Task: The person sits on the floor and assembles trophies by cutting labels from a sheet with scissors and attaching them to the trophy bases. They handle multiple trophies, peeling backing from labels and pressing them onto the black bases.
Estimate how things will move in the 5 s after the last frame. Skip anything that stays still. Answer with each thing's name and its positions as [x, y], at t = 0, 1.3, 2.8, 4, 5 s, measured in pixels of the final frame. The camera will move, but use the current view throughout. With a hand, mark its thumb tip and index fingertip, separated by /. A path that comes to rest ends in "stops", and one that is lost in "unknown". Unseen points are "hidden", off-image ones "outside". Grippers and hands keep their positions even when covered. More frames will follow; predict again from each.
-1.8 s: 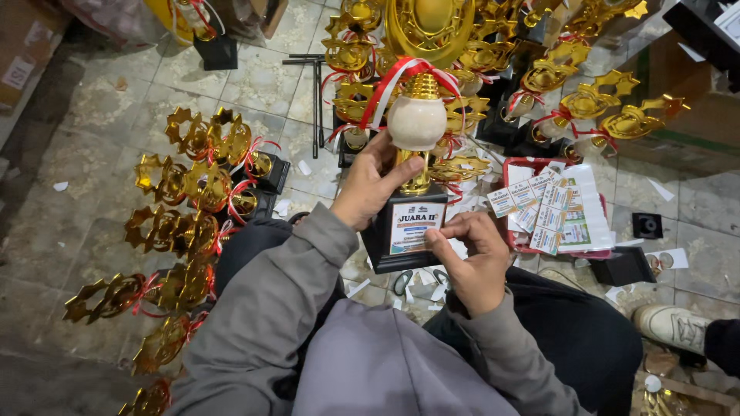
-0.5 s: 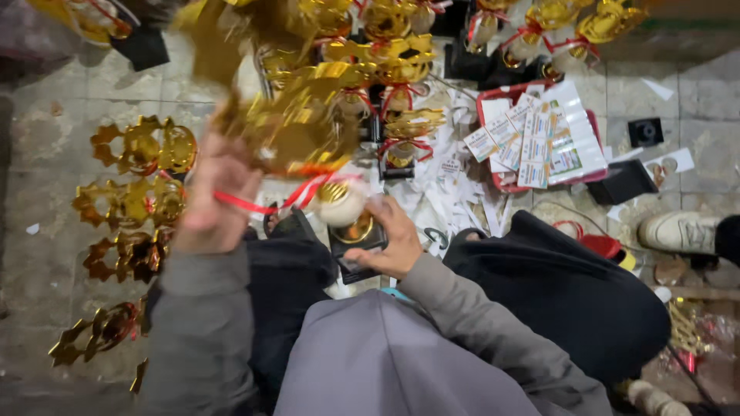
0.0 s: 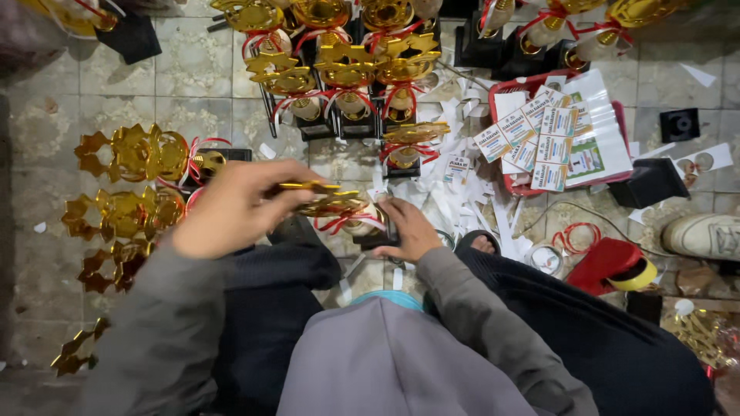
gold trophy with JUARA II label: [349, 215] [356, 136] [354, 147] stops
single JUARA III sticker label: hidden hidden [410, 252] [400, 262] [427, 252]
left hand: [311, 195]/[323, 184] [338, 134]/[352, 126] [428, 225]/[427, 206] [411, 241]/[405, 204] [426, 254]/[427, 243]
right hand: [375, 256]/[381, 201] [461, 186]/[464, 172] [428, 297]/[425, 283] [425, 275]/[436, 257] [440, 261]/[467, 256]

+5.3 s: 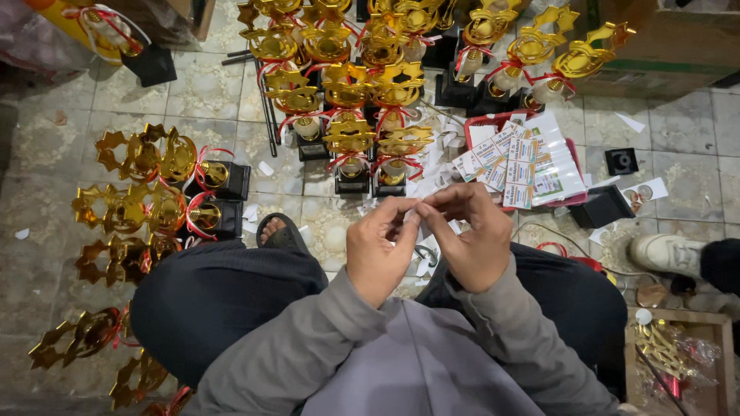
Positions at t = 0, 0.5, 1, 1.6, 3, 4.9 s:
gold trophy with ribbon and black base: [472, 59] [472, 59] [472, 59] [472, 59] [472, 55] [554, 165]
single JUARA III sticker label: [414, 214] [411, 208] [436, 221] [422, 210] outside hidden
left hand: [414, 217]/[421, 206] [401, 216]/[409, 199] [413, 210]/[409, 208] [397, 218]/[394, 221] [372, 195]/[363, 171] [405, 156]/[415, 152]
right hand: [425, 205]/[442, 200] [425, 216]/[408, 201] [448, 211]/[442, 205] [444, 203]/[437, 190] [509, 17]/outside [694, 213]/[722, 59]

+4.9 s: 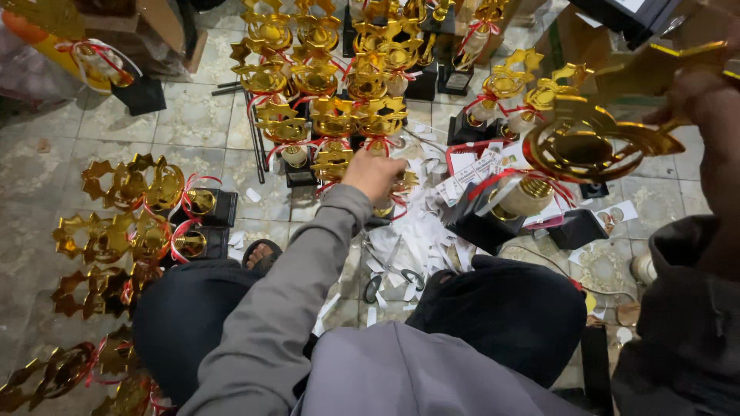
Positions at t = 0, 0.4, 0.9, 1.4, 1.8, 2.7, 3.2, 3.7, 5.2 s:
gold trophy with ribbon and black base: [526, 191] [519, 193] [463, 204] [365, 138] [349, 142] [354, 151] [357, 153] [358, 157] [328, 227]
gold trophy with ribbon and black base: [386, 199] [381, 184] [386, 171] stops
single JUARA III sticker label: hidden [675, 25] [529, 113] [426, 175] [350, 229] [358, 232] [359, 233] [358, 237] hidden
left hand: [390, 182]/[399, 178] [391, 168]/[394, 156] [446, 239]/[460, 202] [373, 169]/[373, 154] [354, 167]/[352, 161] [359, 167]/[352, 172] [361, 169]/[355, 171] [361, 172]/[355, 177] outside/[111, 83]
right hand: [647, 234]/[655, 101] [638, 105]/[666, 75] [592, 36]/[613, 43] [441, 197]/[448, 200] [370, 238]/[376, 238] [374, 240]/[382, 238] [372, 241]/[383, 241] [370, 246]/[383, 247] [313, 295]/[326, 219]

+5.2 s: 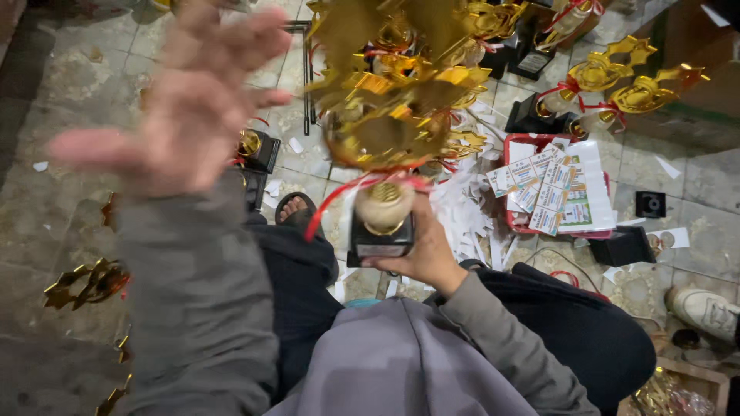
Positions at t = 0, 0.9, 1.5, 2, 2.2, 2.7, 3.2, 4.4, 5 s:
gold trophy with ribbon and black base: [385, 196] [326, 158] [336, 148] stops
black-handled scissors: hidden [414, 251] [416, 259] [406, 258] [406, 260] [451, 231] [539, 199] [475, 252] [467, 253]
strip of printed JUARA labels: [519, 171] [519, 171] [519, 171] [519, 171] [519, 171] [519, 171] [519, 171] [519, 171] [553, 175]
left hand: [91, 159]/outside [314, 140]/[331, 130] [326, 116]/[333, 118] [340, 123]/[350, 106] [346, 99]/[355, 77] [375, 68]/[382, 48] [592, 218]/[573, 174] [483, 196]/[463, 175] [510, 209]/[504, 201]
right hand: [366, 264]/[393, 189] [437, 262]/[439, 246] [443, 271]/[443, 266] [433, 266]/[434, 267] [436, 261]/[436, 265] [483, 234]/[483, 232] [554, 244]/[564, 213] [514, 266]/[539, 251] [515, 260]/[539, 246]

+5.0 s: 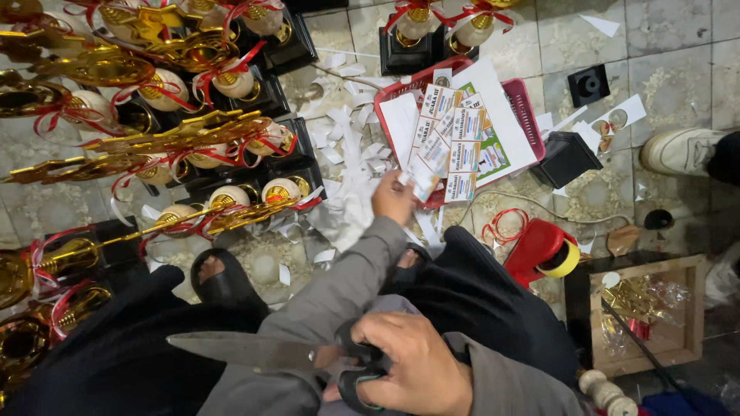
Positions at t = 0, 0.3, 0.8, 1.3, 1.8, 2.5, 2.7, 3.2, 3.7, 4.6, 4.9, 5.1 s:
black-handled scissors: [312, 356] [323, 358] [346, 352] [357, 335] [364, 329] [369, 323] [375, 318] [390, 308] outside outside outside outside
strip of printed JUARA labels: [430, 141] [431, 136] [445, 122] [445, 122] [445, 122] [442, 120] [449, 109] [169, 194] hidden hidden hidden hidden
left hand: [411, 183]/[404, 173] [430, 189]/[432, 179] [425, 158]/[407, 134] [425, 147]/[418, 129] [443, 133]/[430, 139] [424, 124]/[411, 84] [431, 117]/[423, 109] [227, 186]/[165, 86] outside outside outside outside
right hand: [349, 378]/[369, 353] [343, 387]/[372, 351] [394, 378]/[390, 343] [381, 359]/[398, 332] [398, 345]/[406, 331] [393, 349]/[409, 330] [391, 350]/[415, 327] outside/[364, 316] outside outside outside outside

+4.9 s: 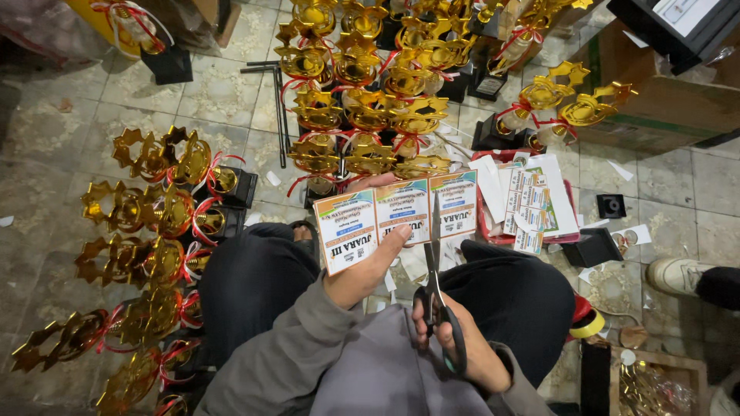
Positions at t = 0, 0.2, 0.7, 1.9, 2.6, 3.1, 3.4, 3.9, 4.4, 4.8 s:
black-handled scissors: [434, 278] [432, 279] [428, 277] [423, 267] [422, 270] [432, 283] [453, 282] [454, 303] [441, 285] [438, 284]
strip of printed JUARA labels: [401, 215] [400, 215] [401, 212] [398, 220] [400, 233] [361, 218] [389, 185] [435, 248] [434, 219] [429, 219]
single JUARA I sticker label: hidden hidden hidden [444, 209] [444, 231] [426, 236] hidden hidden hidden hidden
left hand: [407, 224]/[389, 179] [405, 223]/[388, 180] [405, 221]/[389, 180] [409, 227]/[399, 178] [407, 238]/[401, 208] [381, 227]/[368, 195] [394, 222]/[391, 208] [415, 252]/[413, 248] [417, 227]/[414, 195] [414, 226]/[411, 194]
right hand: [444, 327]/[415, 320] [441, 326]/[416, 322] [438, 322]/[418, 326] [435, 313]/[414, 317] [431, 291]/[407, 309] [451, 292]/[424, 321] [467, 332]/[441, 320] [486, 354]/[441, 339] [455, 331]/[423, 325] [453, 327]/[425, 325]

